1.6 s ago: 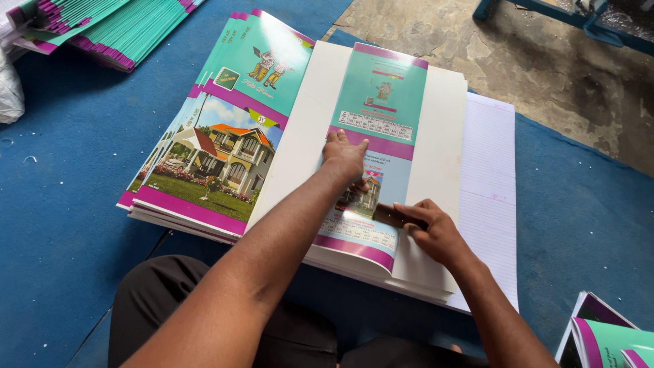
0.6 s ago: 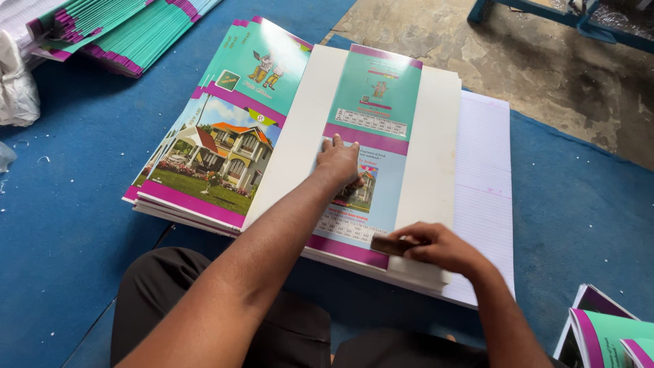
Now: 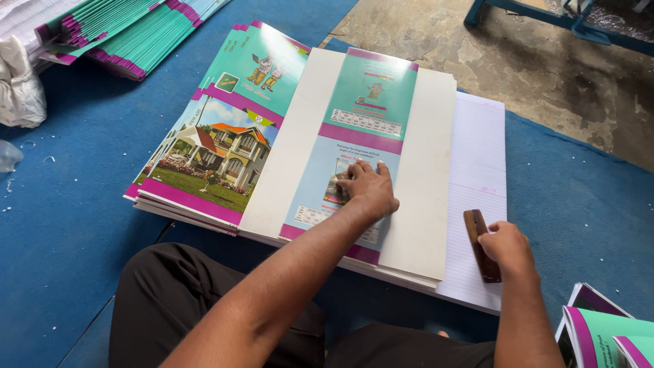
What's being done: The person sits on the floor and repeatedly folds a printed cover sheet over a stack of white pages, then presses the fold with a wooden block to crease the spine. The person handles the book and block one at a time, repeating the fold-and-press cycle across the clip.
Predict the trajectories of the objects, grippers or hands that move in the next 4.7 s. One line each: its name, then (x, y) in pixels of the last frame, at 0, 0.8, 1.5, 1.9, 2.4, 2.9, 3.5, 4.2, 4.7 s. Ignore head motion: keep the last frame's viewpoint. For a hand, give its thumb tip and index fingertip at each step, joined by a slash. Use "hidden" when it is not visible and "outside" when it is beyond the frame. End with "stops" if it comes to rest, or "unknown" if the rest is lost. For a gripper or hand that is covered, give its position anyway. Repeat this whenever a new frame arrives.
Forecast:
teal and purple printed cover sheet: (358, 151) (360, 74) (266, 97) (233, 117) (239, 117) (234, 109) stops
teal and purple printed cover sheet: (419, 172) (419, 172) (419, 172) (360, 160) (366, 158) (375, 157) (396, 164) (402, 166) (390, 161)
left hand: (393, 202)/(377, 160) (352, 130)/(350, 127) (219, 89)/(217, 76) (180, 112)/(173, 105) (200, 123)/(189, 107) (276, 147)/(267, 150) (310, 171)/(304, 163) (324, 170)/(316, 163) (320, 170)/(328, 151)
right hand: (479, 237)/(489, 226) (433, 215)/(445, 212) (425, 214)/(441, 213) (424, 214)/(451, 209) (431, 205)/(455, 197) (452, 204)/(464, 188) (477, 211)/(490, 194) (492, 181)/(492, 163) (422, 157)/(423, 131)

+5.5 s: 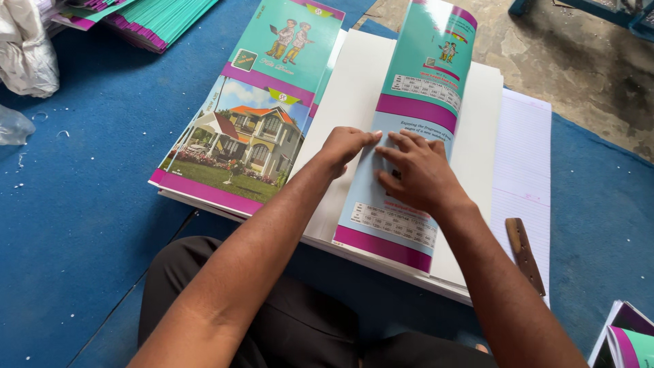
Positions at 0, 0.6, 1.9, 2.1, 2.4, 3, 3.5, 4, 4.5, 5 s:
teal and purple printed cover sheet: (411, 133) (410, 138) (405, 146) (406, 144) (404, 143) (405, 138) (406, 141) stops
dark brown wooden block: (525, 256) (525, 256) (525, 256) (525, 256) (525, 256) (525, 256) (525, 256) (528, 254) (502, 179) (460, 161)
left hand: (380, 134)/(373, 144) (373, 145)/(350, 141) (352, 145)/(351, 141) (367, 142)/(367, 137) (382, 161)/(384, 150) (383, 182)/(385, 151) (387, 181)/(385, 149) (388, 183)/(386, 149) (389, 183)/(386, 143) (387, 183)/(388, 142)
right hand: (381, 173)/(380, 149) (405, 141)/(434, 108) (394, 149)/(424, 117) (394, 149)/(421, 120) (396, 147)/(420, 120) (397, 151)/(416, 127) (464, 172)/(473, 157) (517, 259)/(530, 241) (497, 187)/(490, 164) (456, 175)/(448, 151)

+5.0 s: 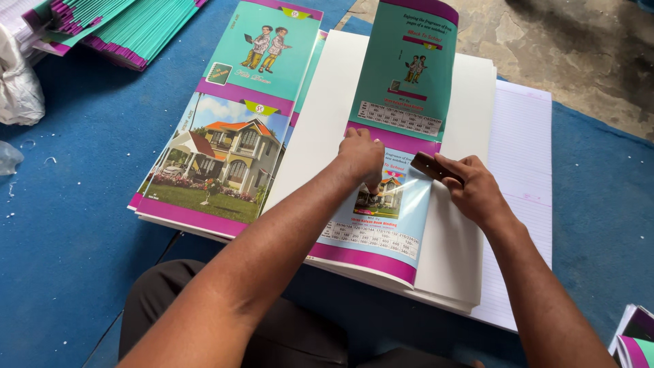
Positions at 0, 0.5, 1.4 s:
dark brown wooden block: (441, 172) (440, 140) (439, 94)
right hand: (444, 182)/(435, 157) (448, 155)/(440, 133) (448, 112)/(442, 90)

